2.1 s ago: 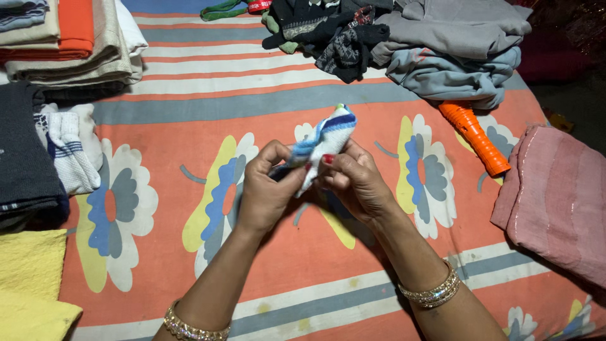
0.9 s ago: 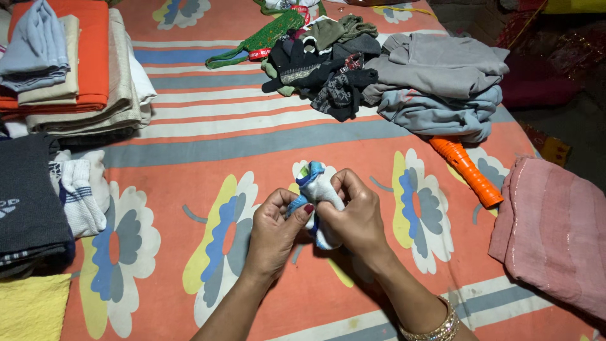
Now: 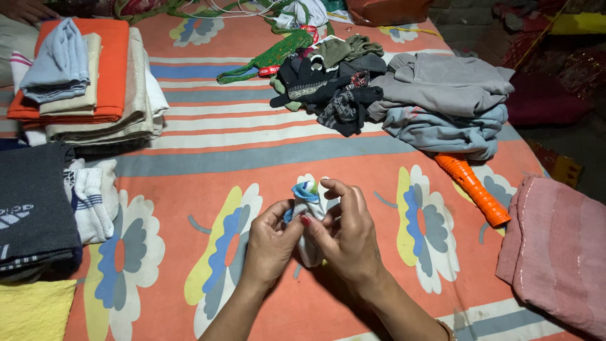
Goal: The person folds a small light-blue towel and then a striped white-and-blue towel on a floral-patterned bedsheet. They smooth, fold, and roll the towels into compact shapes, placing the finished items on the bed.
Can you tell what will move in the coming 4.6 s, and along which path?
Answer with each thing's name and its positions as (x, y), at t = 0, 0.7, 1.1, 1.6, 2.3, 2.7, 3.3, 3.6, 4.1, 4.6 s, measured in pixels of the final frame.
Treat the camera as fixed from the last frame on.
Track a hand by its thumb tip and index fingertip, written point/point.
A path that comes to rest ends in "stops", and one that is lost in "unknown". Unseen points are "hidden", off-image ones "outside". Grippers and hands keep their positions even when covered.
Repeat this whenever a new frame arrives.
small white towel with blue and green stripes: (308, 212) (317, 239) (290, 198) (288, 211) (298, 203) (304, 212) (314, 236) (284, 210) (283, 206) (298, 198)
left hand: (305, 216)/(308, 205) (306, 231)/(323, 221) (286, 207)/(288, 198) (264, 200)/(278, 188) (301, 206)/(296, 207) (313, 211)/(296, 192) (293, 207)/(316, 211) (253, 197)/(273, 193) (269, 202)/(276, 185) (299, 207)/(302, 194)
right hand: (310, 218)/(326, 184) (330, 210)/(318, 212) (309, 224)/(323, 199) (319, 218)/(308, 202) (306, 215)/(310, 187) (325, 204)/(307, 202) (327, 200)/(315, 204) (297, 224)/(310, 201) (313, 207)/(297, 206) (335, 194)/(318, 187)

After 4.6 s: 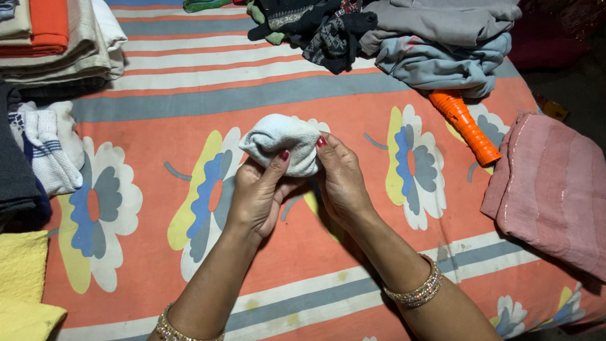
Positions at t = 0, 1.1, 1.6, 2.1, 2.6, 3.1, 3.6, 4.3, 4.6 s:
small white towel with blue and green stripes: (282, 144) (292, 180) (292, 183) (276, 154) (276, 162) (279, 157) (285, 162) (285, 170) (290, 161)
left hand: (283, 153)/(287, 140) (276, 152)/(289, 172) (268, 142)/(280, 144) (277, 160)/(295, 142) (258, 146)/(292, 140) (283, 184)/(292, 148) (302, 192)/(304, 156) (286, 161)/(274, 142) (277, 169)/(270, 141)
right hand: (322, 140)/(304, 132) (308, 151)/(289, 153) (299, 151)/(286, 150) (310, 146)/(299, 129) (289, 171)/(288, 147) (298, 158)/(301, 149) (296, 179)/(302, 163) (299, 170)/(302, 156) (320, 141)/(321, 140)

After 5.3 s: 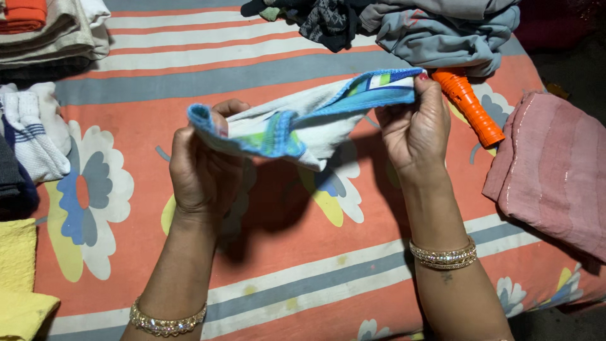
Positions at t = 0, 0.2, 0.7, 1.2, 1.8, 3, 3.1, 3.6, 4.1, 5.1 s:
small white towel with blue and green stripes: (308, 118) (365, 154) (342, 170) (361, 112) (391, 132) (343, 176) (348, 204) (353, 193) (357, 182) (347, 173)
left hand: (194, 122)/(217, 131) (192, 116)/(215, 135) (333, 132)/(334, 124) (263, 105)/(279, 89) (341, 134)/(365, 105) (240, 256)/(273, 221) (266, 289)/(283, 262) (297, 197)/(299, 190) (359, 133)/(354, 127) (235, 151)/(234, 149)
right hand: (422, 77)/(413, 76) (434, 76)/(428, 74) (365, 109)/(357, 103) (480, 65)/(469, 53) (440, 109)/(421, 114) (463, 165)/(449, 161) (456, 214)/(446, 211) (450, 261)/(451, 252) (443, 267)/(448, 253) (445, 252)/(456, 243)

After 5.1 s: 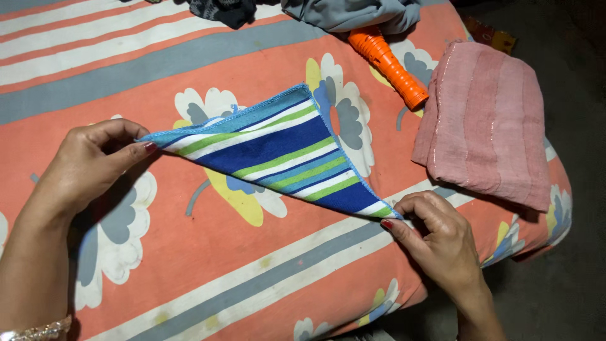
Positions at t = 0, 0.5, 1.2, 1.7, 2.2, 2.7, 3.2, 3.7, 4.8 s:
small white towel with blue and green stripes: (275, 156) (295, 168) (281, 169) (275, 164) (245, 163) (246, 160) (278, 156) (277, 159) (275, 168)
left hand: (146, 151)/(146, 149) (195, 162)/(194, 133) (181, 153)/(169, 123) (307, 247)/(305, 185) (163, 169)/(149, 159) (164, 171)/(151, 176) (282, 192)/(273, 181) (294, 198)/(284, 188) (236, 202)/(241, 188)
right hand: (386, 223)/(398, 212) (410, 232)/(410, 219) (414, 244)/(415, 233) (411, 234)/(410, 222) (278, 180)/(274, 171) (258, 195)/(246, 157) (278, 179)/(262, 132) (302, 199)/(287, 150) (315, 201)/(309, 195)

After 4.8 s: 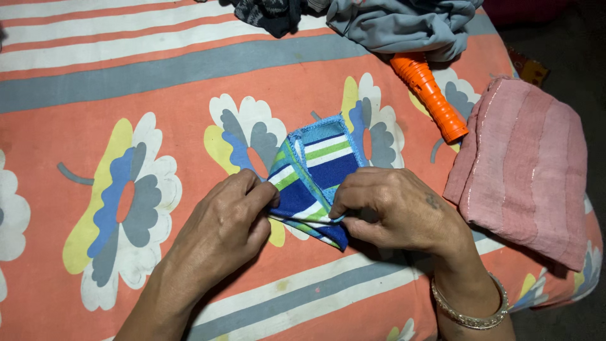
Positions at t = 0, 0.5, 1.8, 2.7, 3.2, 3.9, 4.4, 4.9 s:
small white towel with blue and green stripes: (311, 180) (313, 174) (315, 172) (292, 189) (295, 185) (294, 179) (293, 171) (299, 164)
left hand: (266, 210)/(274, 196) (272, 174)/(270, 169) (289, 239)/(296, 211) (268, 248)/(266, 247) (266, 203)/(263, 195) (283, 207)/(272, 199) (276, 173)/(261, 171) (283, 179)/(277, 178)
right hand: (347, 219)/(342, 212) (324, 225)/(336, 191) (332, 236)/(334, 226) (331, 245)/(327, 226) (333, 209)/(334, 195) (323, 198)/(315, 190) (306, 185)/(310, 174) (304, 191)/(307, 171)

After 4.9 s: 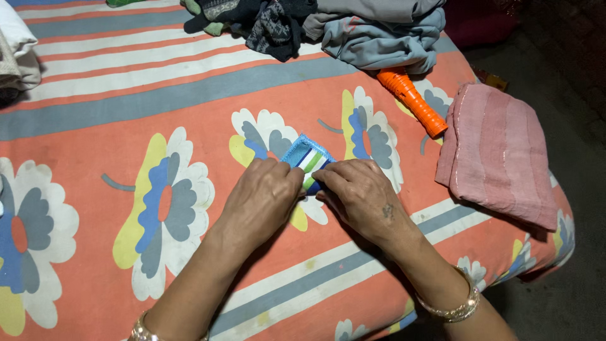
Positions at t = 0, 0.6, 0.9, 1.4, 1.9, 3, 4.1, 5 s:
small white towel with blue and green stripes: (309, 169) (315, 158) (317, 156) (308, 145) (293, 152) (288, 150) (274, 152) (281, 162)
left hand: (296, 185)/(290, 184) (315, 175)/(303, 163) (308, 171)/(301, 161) (297, 170)/(306, 151) (287, 170)/(265, 161) (287, 162)/(279, 129) (259, 150)/(264, 135) (278, 148)/(279, 129)
right hand: (317, 191)/(318, 173) (322, 148)/(342, 143) (334, 149)/(358, 170) (314, 144)/(323, 134) (310, 154)/(312, 140) (297, 158)/(295, 139) (282, 175)/(290, 164) (303, 175)/(295, 133)

